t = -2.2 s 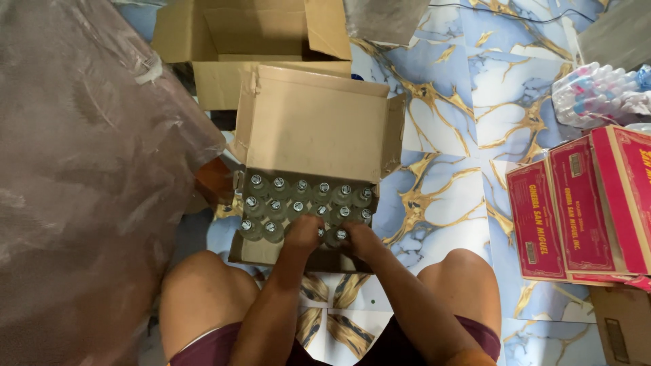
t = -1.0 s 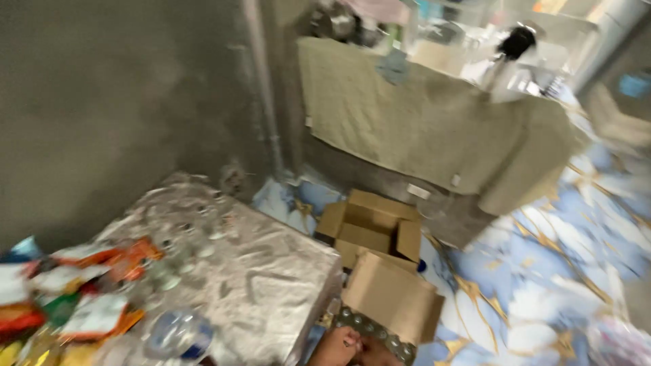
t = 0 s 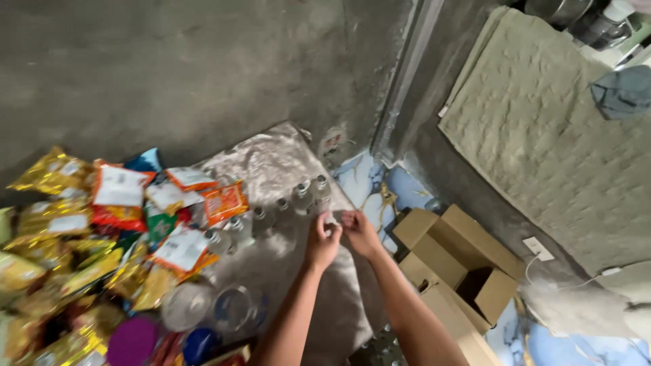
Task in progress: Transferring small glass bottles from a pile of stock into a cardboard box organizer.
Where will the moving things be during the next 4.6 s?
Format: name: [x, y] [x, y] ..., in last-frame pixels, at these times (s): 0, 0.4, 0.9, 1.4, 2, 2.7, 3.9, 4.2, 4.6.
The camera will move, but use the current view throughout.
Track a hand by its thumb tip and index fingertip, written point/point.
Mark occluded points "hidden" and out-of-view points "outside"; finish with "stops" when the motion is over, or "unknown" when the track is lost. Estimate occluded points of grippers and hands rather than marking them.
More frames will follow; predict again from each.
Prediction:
small clear glass bottle with label: [322, 193] [331, 200] [334, 197] [359, 226] [372, 312] outside outside outside outside
left hand: [339, 228]/[329, 215] [336, 211]/[321, 193] [340, 209]/[324, 190] [347, 221]/[353, 216] [357, 295]/[378, 291] outside outside outside outside
right hand: [344, 229]/[345, 214] [334, 207]/[332, 197] [338, 189]/[328, 196] [361, 229]/[357, 214] [395, 301]/[366, 293] outside outside outside outside

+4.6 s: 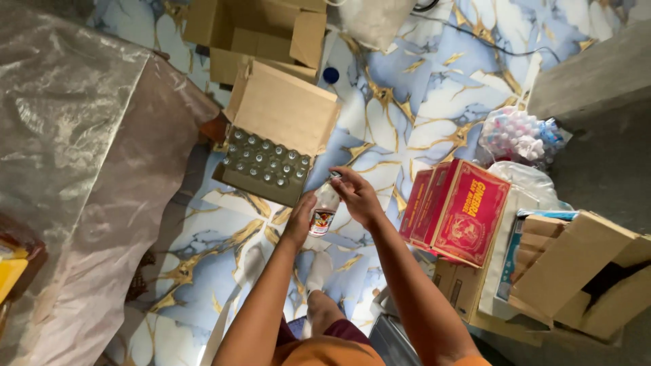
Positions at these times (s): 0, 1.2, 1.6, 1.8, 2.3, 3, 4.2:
small clear glass bottle with label: [325, 207] [311, 192] [318, 185] [316, 188] [306, 187] stops
left hand: [312, 197]/[322, 190] [301, 188]/[309, 186] [310, 184]/[313, 184] [309, 183]/[311, 181] [299, 182]/[301, 181] [292, 188]/[297, 181] [297, 185]/[299, 181]
right hand: [334, 182]/[330, 172] [317, 178]/[318, 168] [319, 175]/[322, 168] [320, 176]/[322, 170] [306, 178]/[308, 170] [307, 190]/[306, 181] [308, 192]/[306, 186]

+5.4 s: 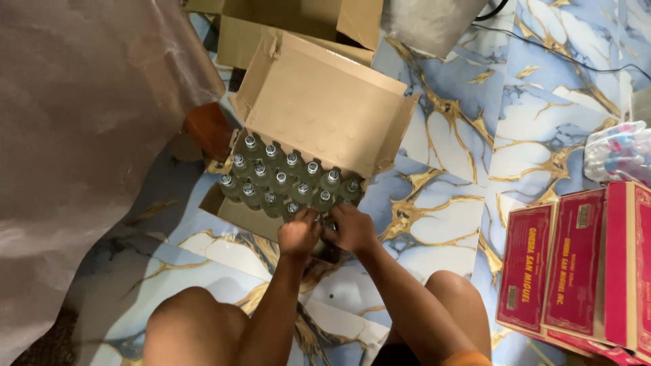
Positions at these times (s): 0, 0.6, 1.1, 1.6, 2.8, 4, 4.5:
left hand: [318, 220]/[315, 213] [275, 268]/[266, 258] unknown
right hand: [325, 231]/[332, 215] [294, 235]/[299, 221] unknown

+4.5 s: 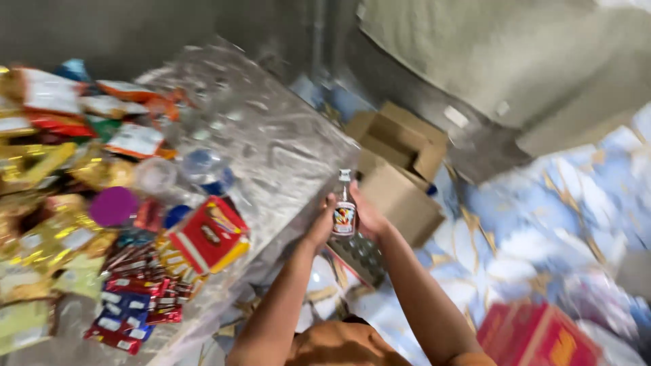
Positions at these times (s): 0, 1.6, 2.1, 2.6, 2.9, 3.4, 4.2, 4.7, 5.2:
small clear glass bottle with label: [344, 207] [357, 244] [353, 234] [349, 235] [347, 236] stops
left hand: [331, 196]/[339, 197] [356, 236]/[358, 240] [351, 225]/[354, 229] [346, 226]/[349, 227] [347, 229]/[346, 233] [346, 233]/[343, 234] [343, 238]/[346, 235] stops
right hand: [354, 183]/[329, 198] [367, 234]/[364, 237] [358, 227]/[359, 224] [348, 233]/[353, 228] [344, 238]/[348, 230] [341, 239]/[345, 232] stops

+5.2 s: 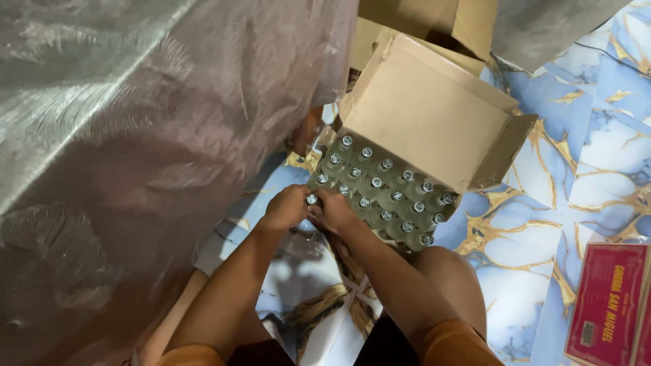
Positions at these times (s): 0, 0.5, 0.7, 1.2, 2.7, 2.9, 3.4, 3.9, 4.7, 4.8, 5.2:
left hand: [310, 207]/[310, 195] [327, 187]/[325, 172] [337, 177]/[339, 172] [522, 6]/[473, 30] outside outside outside outside unknown
right hand: [311, 208]/[312, 193] [334, 191]/[336, 188] [347, 186]/[348, 188] [491, 83]/[445, 99] unknown

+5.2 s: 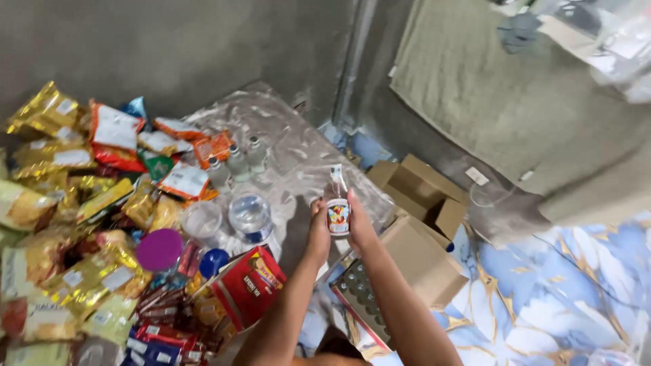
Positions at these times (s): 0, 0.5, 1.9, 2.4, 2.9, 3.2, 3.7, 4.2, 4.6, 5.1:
small clear glass bottle with label: [338, 204] [407, 245] [383, 278] [379, 274] [379, 276] [379, 275] [379, 279] [374, 280] [370, 281] [367, 281]
left hand: [322, 203]/[330, 198] [388, 239]/[394, 232] [376, 267]/[381, 266] [374, 270]/[379, 269] [373, 279]/[379, 268] [374, 283]/[378, 268] [378, 288]/[379, 272] [367, 278]/[373, 266] [355, 277]/[362, 269] [351, 282]/[358, 275]
right hand: [352, 192]/[331, 199] [422, 239]/[398, 236] [396, 272]/[382, 265] [394, 272]/[379, 264] [390, 271]/[375, 266] [389, 271]/[376, 266] [388, 268]/[388, 261] [378, 276]/[380, 270] [372, 279]/[374, 272] [368, 281]/[371, 275]

